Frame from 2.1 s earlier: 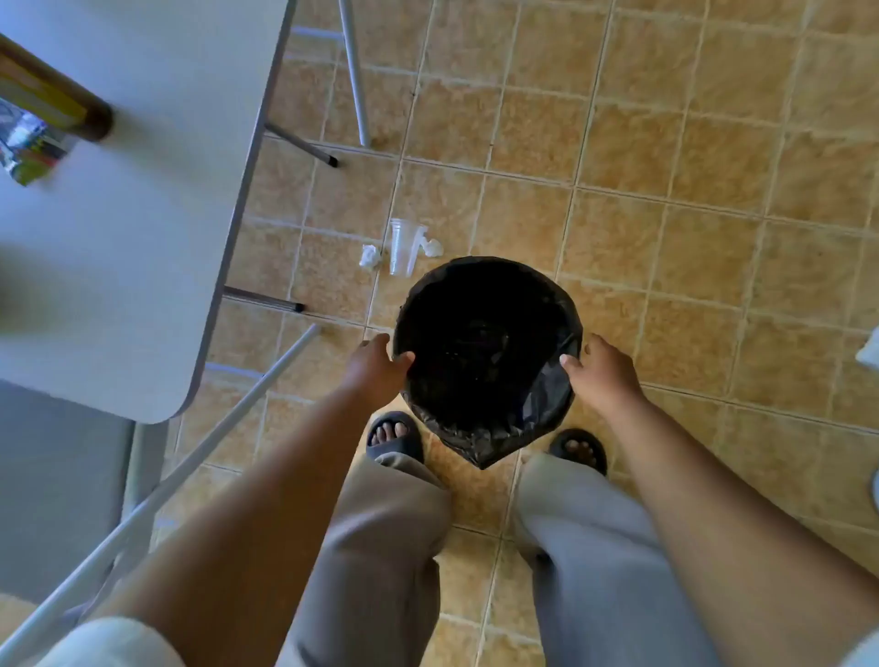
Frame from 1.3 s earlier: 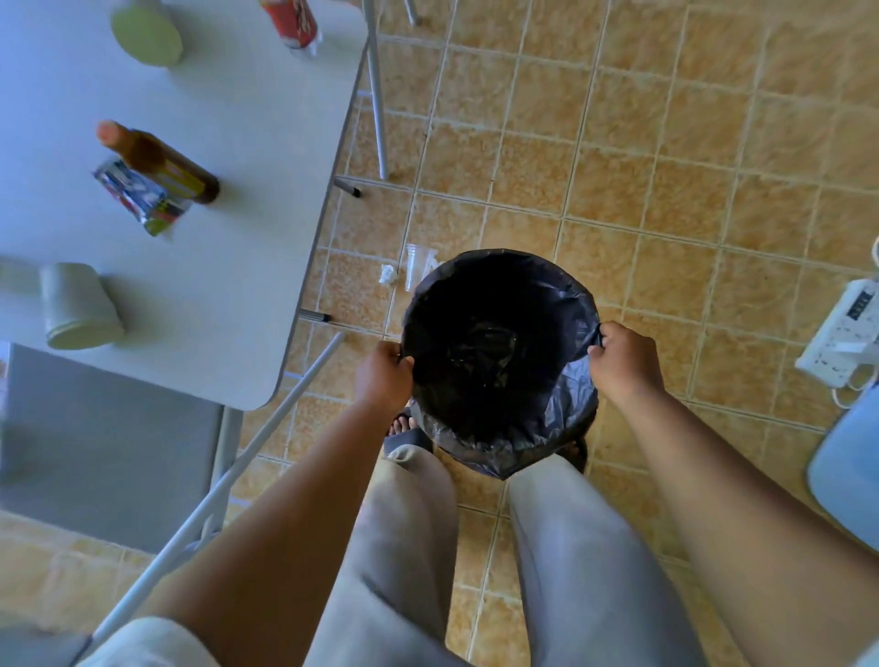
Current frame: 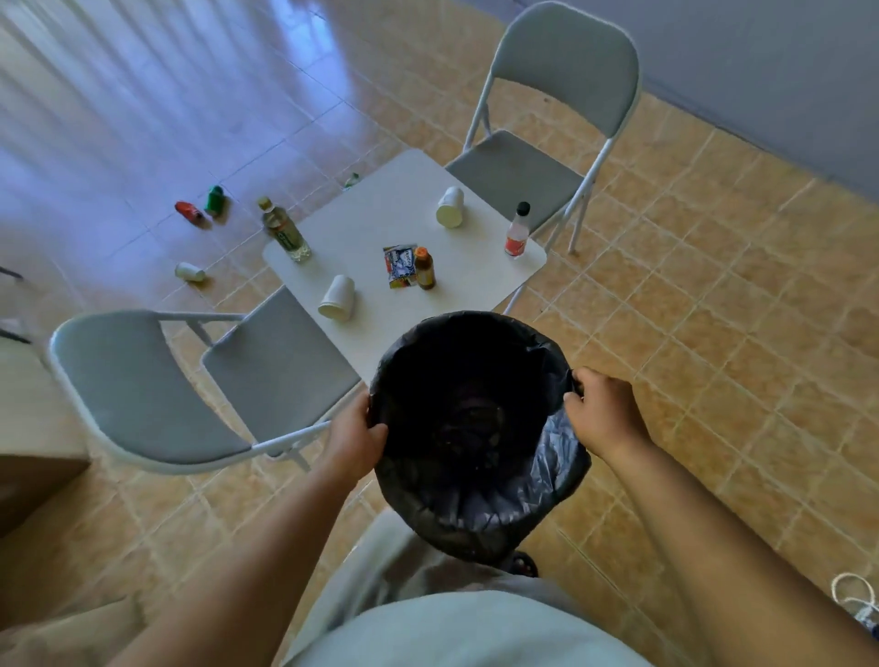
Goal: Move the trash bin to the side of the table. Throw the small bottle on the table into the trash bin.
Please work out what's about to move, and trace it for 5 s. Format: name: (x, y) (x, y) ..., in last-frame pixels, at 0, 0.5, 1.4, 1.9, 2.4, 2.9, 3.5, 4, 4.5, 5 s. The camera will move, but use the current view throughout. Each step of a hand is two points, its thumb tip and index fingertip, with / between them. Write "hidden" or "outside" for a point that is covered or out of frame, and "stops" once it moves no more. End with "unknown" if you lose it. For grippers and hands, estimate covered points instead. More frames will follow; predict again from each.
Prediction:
trash bin with black liner: (477, 430) (443, 334) (409, 302) (394, 304) stops
small brown bottle with orange cap: (424, 268) (424, 268) (424, 268) (424, 268) (424, 268) (427, 271) (372, 190) (369, 236) (366, 281) (366, 281)
left hand: (378, 430)/(386, 403) (364, 352)/(358, 316) (388, 366)/(358, 353) (369, 366)/(342, 359) (380, 321)/(331, 344) (379, 324)/(334, 346) (378, 323)/(335, 345) (374, 327)/(336, 348) (375, 331)/(336, 349) (373, 333)/(327, 343)
right hand: (576, 394)/(567, 394) (524, 289)/(517, 293) (421, 225)/(406, 231) (400, 231)/(386, 238) (403, 219)/(394, 224) (429, 249)/(423, 258) (376, 161)/(372, 145) (388, 303)/(386, 306) (368, 262)/(356, 262) (381, 248)/(359, 233)

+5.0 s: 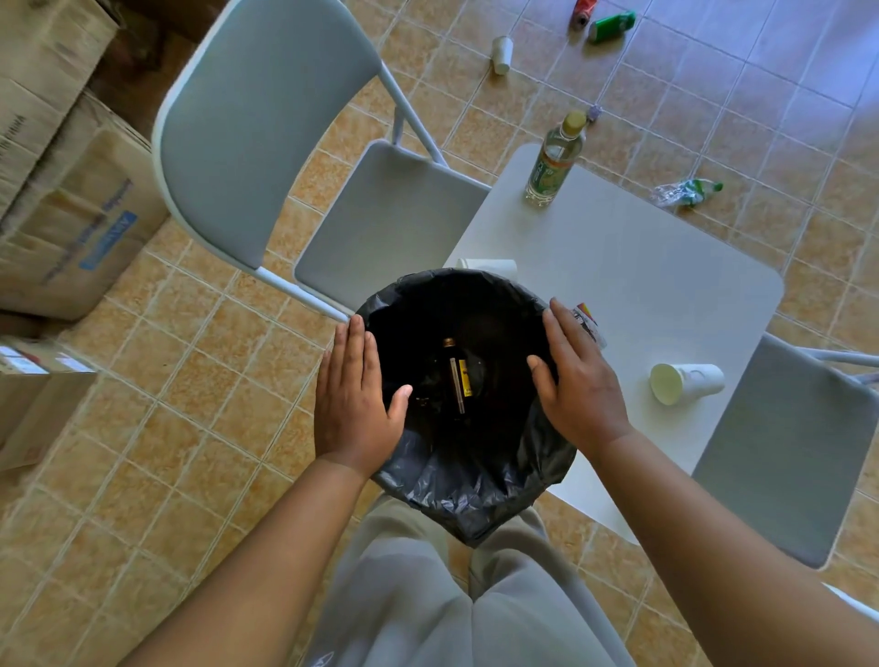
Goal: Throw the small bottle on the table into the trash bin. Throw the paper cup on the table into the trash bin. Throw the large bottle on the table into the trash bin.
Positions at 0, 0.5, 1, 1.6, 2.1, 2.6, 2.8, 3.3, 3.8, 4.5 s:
trash bin with black liner: (461, 402) (463, 404) (463, 404) (463, 404) (463, 404) (478, 349) (484, 331) stops
white paper cup: (488, 267) (488, 267) (487, 268) (468, 344) (452, 348) stops
large green tea bottle with yellow cap: (554, 161) (554, 161) (554, 161) (554, 161) (554, 161) (554, 161) (554, 161) (554, 161) (586, 156) (492, 312)
left hand: (402, 387)/(363, 334) (401, 384)/(361, 334) (401, 381)/(362, 334) (401, 376)/(364, 334) (402, 378)/(363, 333) (423, 322)/(385, 275) (430, 304)/(393, 257) stops
right hand: (535, 355)/(550, 311) (519, 275)/(526, 254) (508, 285)/(510, 263) (466, 392)/(494, 343) (521, 375)/(550, 328) (543, 328)/(579, 276) (546, 301)/(583, 256) (578, 146)/(569, 93) (612, 131)/(623, 108) (496, 270)/(502, 269)

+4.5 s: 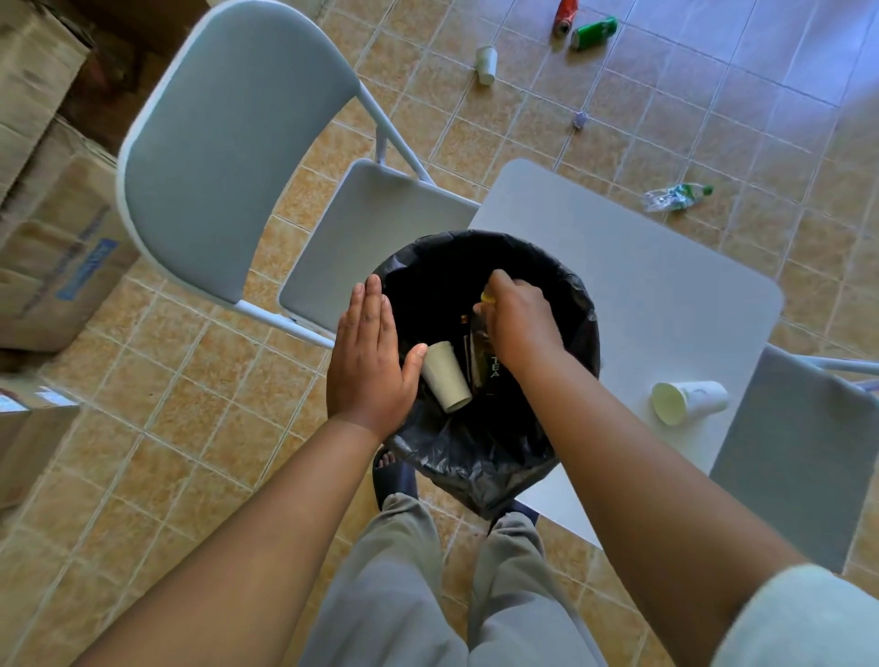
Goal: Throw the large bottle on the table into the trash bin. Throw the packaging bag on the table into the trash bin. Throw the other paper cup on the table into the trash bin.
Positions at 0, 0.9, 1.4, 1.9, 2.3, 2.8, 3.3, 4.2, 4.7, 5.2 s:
trash bin with black liner: (483, 369) (483, 369) (483, 369) (483, 369) (483, 369) (483, 369) (543, 388) (614, 410) stops
large green tea bottle with yellow cap: (485, 344) (561, 342) stops
colorful packaging bag: (580, 355) (580, 355) (580, 343) (628, 324) (513, 314) (538, 387) stops
white paper cup: (688, 400) (688, 400) (688, 400) (688, 400) (688, 400) (688, 400) (688, 400) (688, 400) (668, 403) (774, 355)
left hand: (418, 342)/(379, 295) (416, 340)/(378, 294) (418, 339)/(380, 293) (419, 339)/(381, 293) (419, 339)/(380, 295) (419, 341)/(379, 294) (492, 359)/(455, 307) (562, 375)/(530, 319) stops
right hand: (487, 301)/(493, 301) (610, 370)/(615, 358) (590, 372)/(599, 354) (649, 342)/(671, 321) (546, 329)/(571, 278) (550, 335)/(571, 292) (617, 376)/(661, 334) (736, 422)/(731, 386) (693, 414)/(698, 396) (874, 415)/outside

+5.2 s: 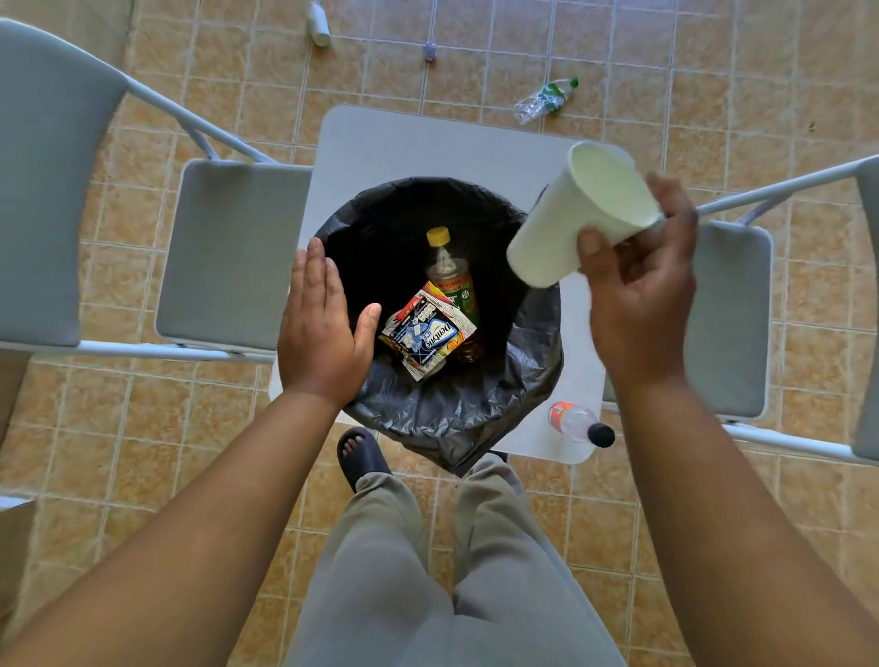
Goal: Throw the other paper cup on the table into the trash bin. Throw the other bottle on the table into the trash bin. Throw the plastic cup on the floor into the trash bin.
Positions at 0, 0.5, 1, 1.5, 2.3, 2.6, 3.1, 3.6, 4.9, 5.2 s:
trash bin with black liner: (439, 319) (439, 319) (439, 319) (439, 319) (439, 319) (439, 319) (433, 320) (424, 363) (431, 600) (495, 539)
white paper cup: (582, 213) (423, 356) stops
clear bottle with red label and black cap: (578, 424) (578, 424) (578, 424) (592, 392) (421, 254) (516, 490) stops
left hand: (370, 300)/(321, 255) (366, 299)/(320, 256) (367, 299)/(321, 258) (367, 298)/(321, 258) (365, 298)/(320, 258) (366, 299)/(321, 257) (333, 320)/(319, 258) (307, 331)/(328, 264) (400, 554)/(440, 539) (469, 495)/(499, 485)
right hand: (591, 230)/(645, 189) (487, 338)/(508, 294) (580, 357)/(591, 329) (608, 405)/(631, 374) (429, 231)/(458, 214) (460, 299)/(469, 301) (541, 331)/(556, 267) (527, 435)/(560, 373) outside/(485, 662) (513, 604)/(539, 595)

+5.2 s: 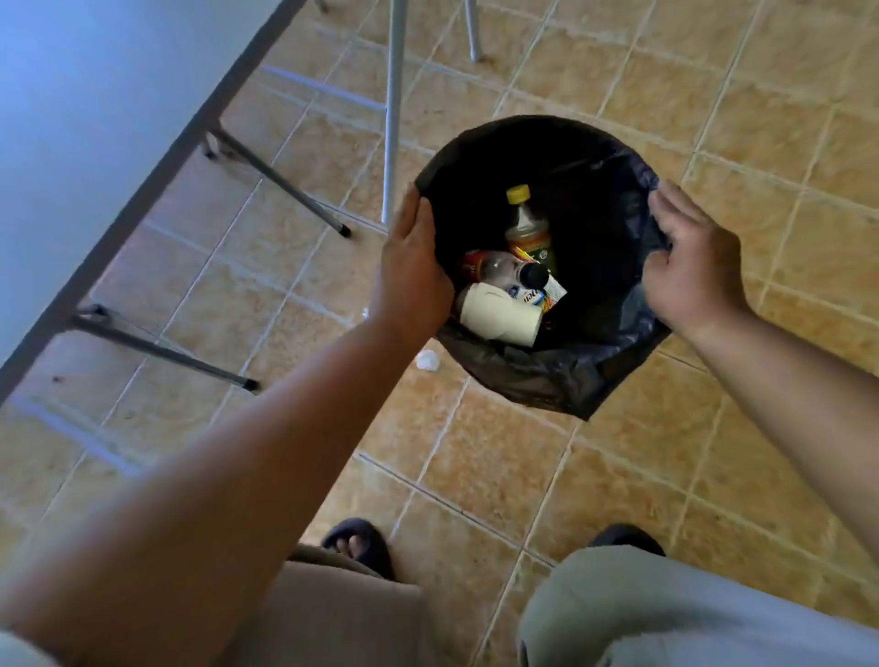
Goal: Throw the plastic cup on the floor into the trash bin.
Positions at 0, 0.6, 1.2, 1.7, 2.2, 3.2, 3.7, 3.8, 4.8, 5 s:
trash bin with black liner: (541, 261) (533, 229) (510, 234) stops
clear plastic cup: (380, 343) (380, 343) (380, 343) (380, 343) (380, 343) (380, 343) (380, 343) (380, 343) (369, 108) (455, 109)
left hand: (421, 263)/(417, 194) (425, 212)/(436, 161) (454, 209)/(425, 153) (439, 212)/(415, 158) (446, 206)/(417, 157) (457, 204)/(427, 158) (383, 263)/(372, 244) (385, 297)/(375, 272) (330, 94)/(318, 99) (402, 89)/(399, 90)
right hand: (670, 249)/(662, 193) (641, 205)/(640, 154) (580, 205)/(613, 149) (621, 199)/(621, 153) (639, 172)/(661, 132) (568, 203)/(603, 149) (567, 204)/(596, 153) (567, 204)/(589, 156) (567, 205)/(584, 158) (572, 196)/(599, 142)

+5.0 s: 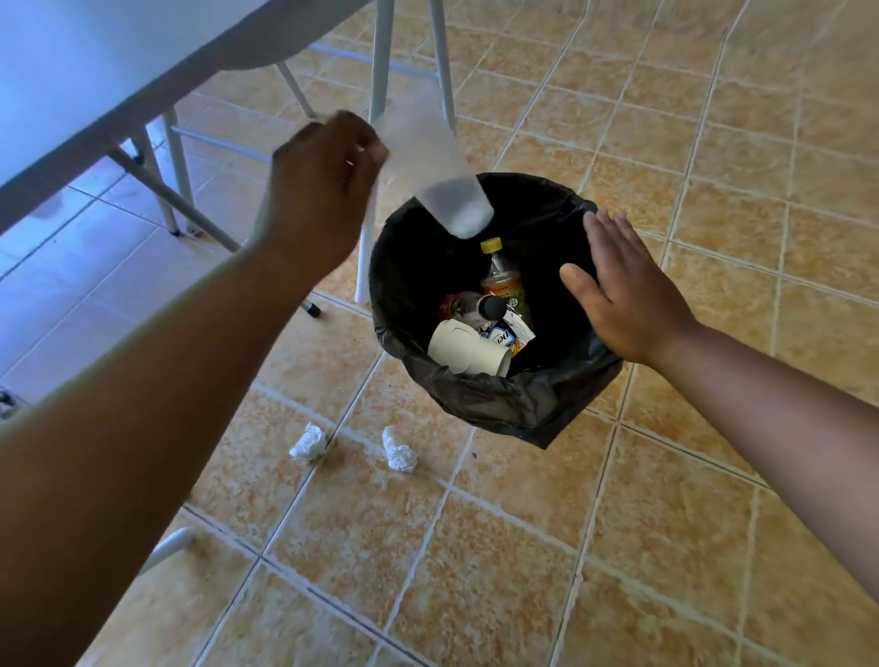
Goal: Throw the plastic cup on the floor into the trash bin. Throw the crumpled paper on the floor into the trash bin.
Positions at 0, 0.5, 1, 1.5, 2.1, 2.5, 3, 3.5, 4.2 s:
clear plastic cup: (433, 165) (541, 322) stops
elongated crumpled white paper: (398, 451) (398, 451) (398, 451) (398, 451) (398, 453) (334, 225) (437, 300) stops
left hand: (373, 140)/(369, 147) (489, 264)/(487, 225) (417, 254)/(393, 218) (375, 377)/(374, 367) (384, 454)/(393, 452) (342, 232)/(331, 218) (418, 273)/(422, 251) (334, 389)/(326, 358) (328, 406)/(338, 398)

